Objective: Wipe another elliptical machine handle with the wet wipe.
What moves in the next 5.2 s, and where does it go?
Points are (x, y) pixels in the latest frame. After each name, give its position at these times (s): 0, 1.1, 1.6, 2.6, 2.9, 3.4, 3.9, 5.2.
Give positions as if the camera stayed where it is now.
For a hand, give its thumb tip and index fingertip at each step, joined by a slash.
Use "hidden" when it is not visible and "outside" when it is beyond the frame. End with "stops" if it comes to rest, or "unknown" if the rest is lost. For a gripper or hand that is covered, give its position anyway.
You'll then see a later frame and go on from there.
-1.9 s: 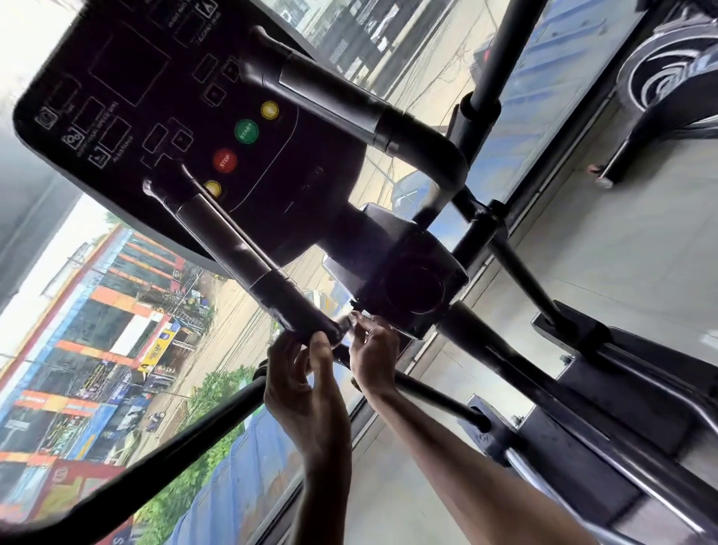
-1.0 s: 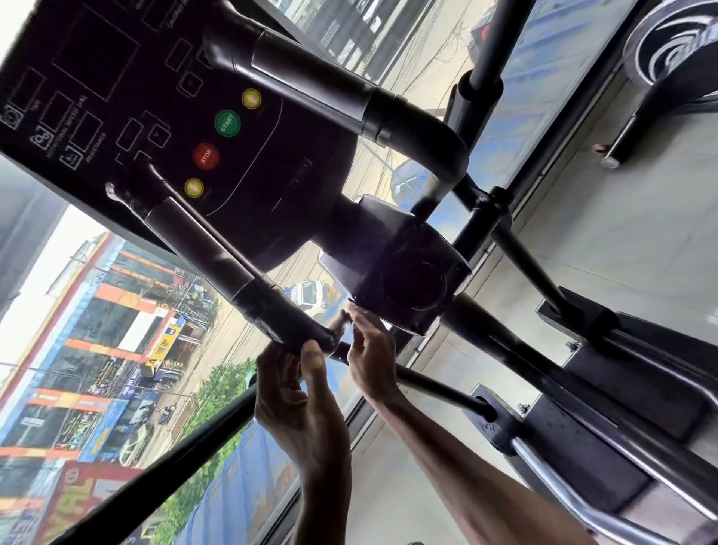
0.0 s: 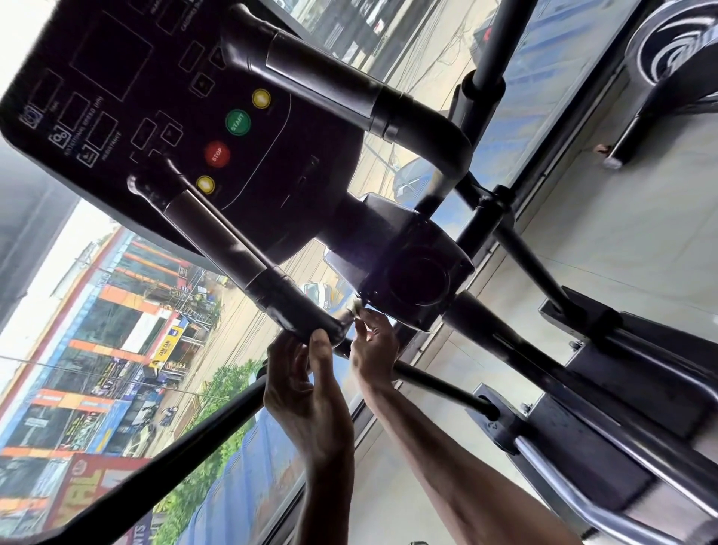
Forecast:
white wet wipe: (358, 307) (346, 312) (340, 313) (321, 301) (271, 276) (269, 335) (216, 267) (292, 357)
left hand: (316, 337)/(317, 325) (316, 335)/(317, 327) (315, 336)/(319, 327) (292, 337)/(324, 331) (285, 343)/(318, 348) (292, 364)/(311, 343) (297, 362)/(312, 331) (322, 364)/(308, 339)
right hand: (358, 320)/(355, 309) (359, 318)/(348, 301) (356, 324)/(345, 306) (342, 307)/(324, 291) (308, 297)/(289, 274) (295, 336)/(274, 325) (228, 247)/(222, 258) (294, 349)/(299, 342)

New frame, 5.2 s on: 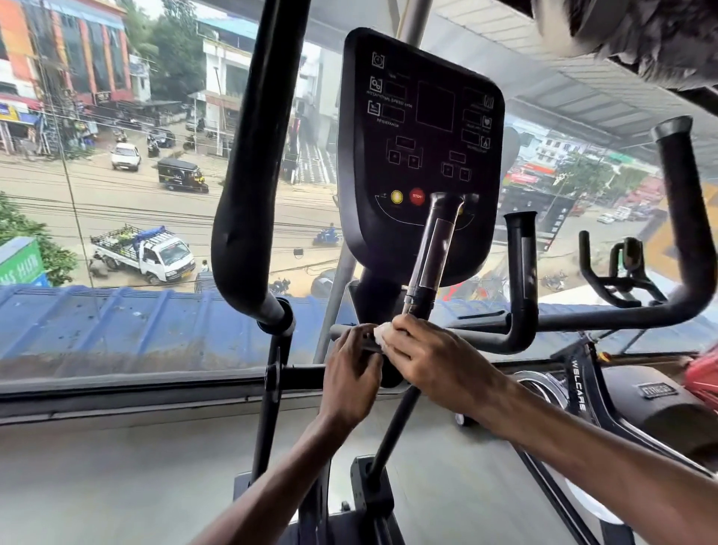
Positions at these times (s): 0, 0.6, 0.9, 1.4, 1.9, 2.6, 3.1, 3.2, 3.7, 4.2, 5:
white wet wipe: (383, 334) (387, 326) (391, 321) (375, 351) (389, 361) (373, 382) (359, 337) (374, 328) (371, 339) (374, 345) (396, 323)
left hand: (377, 353)/(382, 332) (368, 363)/(377, 329) (368, 364)/(376, 329) (382, 370)/(377, 334) (398, 367)/(395, 360) (385, 386)/(384, 384) (357, 337)/(360, 336) (370, 336)/(370, 330) (367, 351)/(371, 337) (369, 360)/(374, 336) (374, 343)/(387, 321)
right hand: (399, 334)/(391, 331) (405, 338)/(393, 324) (404, 335)/(392, 323) (399, 359)/(386, 346) (404, 354)/(421, 357) (388, 398)/(394, 387) (404, 375)/(406, 368) (402, 373)/(405, 364) (394, 364)/(405, 342) (397, 366)/(402, 342) (391, 364)/(395, 347)

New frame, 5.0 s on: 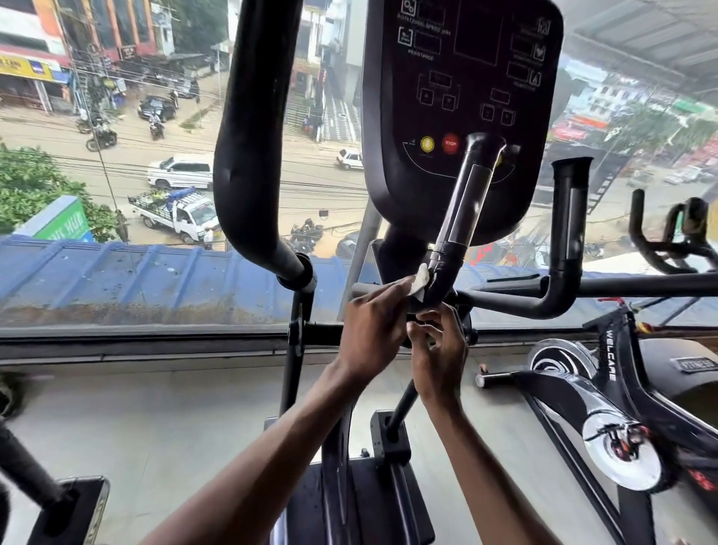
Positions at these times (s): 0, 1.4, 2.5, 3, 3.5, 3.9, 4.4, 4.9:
white wet wipe: (420, 281) (391, 287) (361, 281) (360, 280) (381, 296) (386, 297) (348, 286) (404, 355)
left hand: (395, 301)/(410, 278) (380, 290)/(392, 275) (345, 291)/(357, 283) (345, 288)/(364, 282) (364, 316)/(376, 290) (377, 309)/(381, 287) (352, 295)/(362, 298) (403, 361)/(414, 366)
right hand: (413, 323)/(417, 307) (415, 324)/(415, 318) (402, 303)/(416, 311) (402, 305)/(416, 313) (402, 305)/(416, 313) (404, 305)/(417, 311) (405, 306)/(416, 314) (427, 356)/(428, 350)

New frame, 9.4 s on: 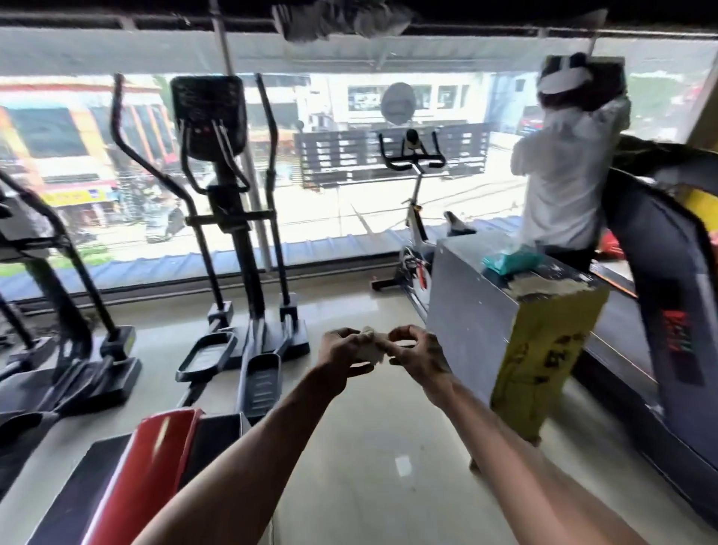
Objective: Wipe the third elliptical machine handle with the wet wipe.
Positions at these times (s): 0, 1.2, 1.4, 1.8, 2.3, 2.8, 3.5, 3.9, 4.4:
white wet wipe: (371, 345) (272, 163) (262, 151) (239, 139) (225, 134) (222, 129) (219, 127) (221, 135) (220, 122)
left hand: (371, 337)/(369, 341) (258, 159)/(256, 162) (247, 152)/(247, 154) (233, 145)/(232, 151) (221, 146)/(230, 147) (223, 150)/(231, 150) stops
right hand: (378, 342)/(389, 338) (276, 161)/(279, 164) (263, 147)/(267, 151) (242, 139)/(243, 141) (226, 138)/(225, 137) (225, 131)/(224, 129) (222, 132)/(222, 133) (223, 135)/(222, 134) (224, 121)/(223, 120)

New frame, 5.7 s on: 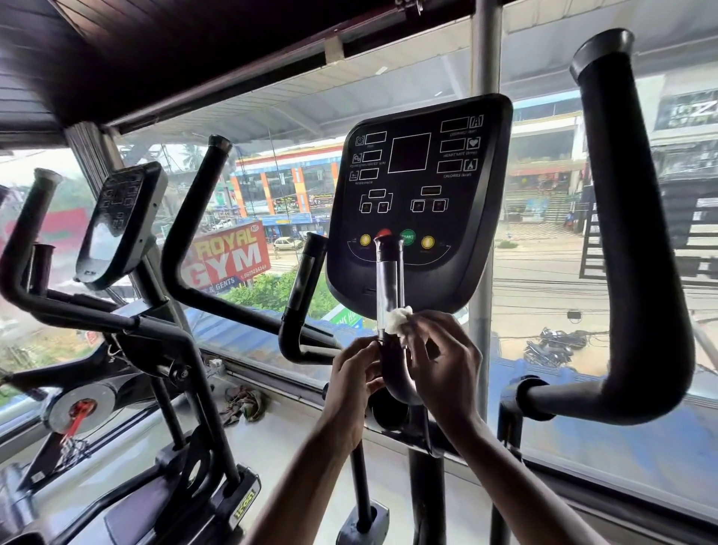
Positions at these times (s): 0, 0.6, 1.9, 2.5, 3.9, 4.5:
white wet wipe: (397, 320) (379, 295) (398, 401) (412, 406) (441, 405) (460, 392)
left hand: (379, 349)/(394, 348) (367, 348)/(389, 345) (384, 346)/(398, 351) (386, 352)/(396, 349) (383, 360)/(377, 344) (385, 362)/(388, 354)
right hand: (412, 328)/(407, 324) (382, 307)/(383, 302) (405, 405)/(405, 402) (424, 405)/(425, 406) (447, 404)/(448, 401) (466, 401)/(465, 391)

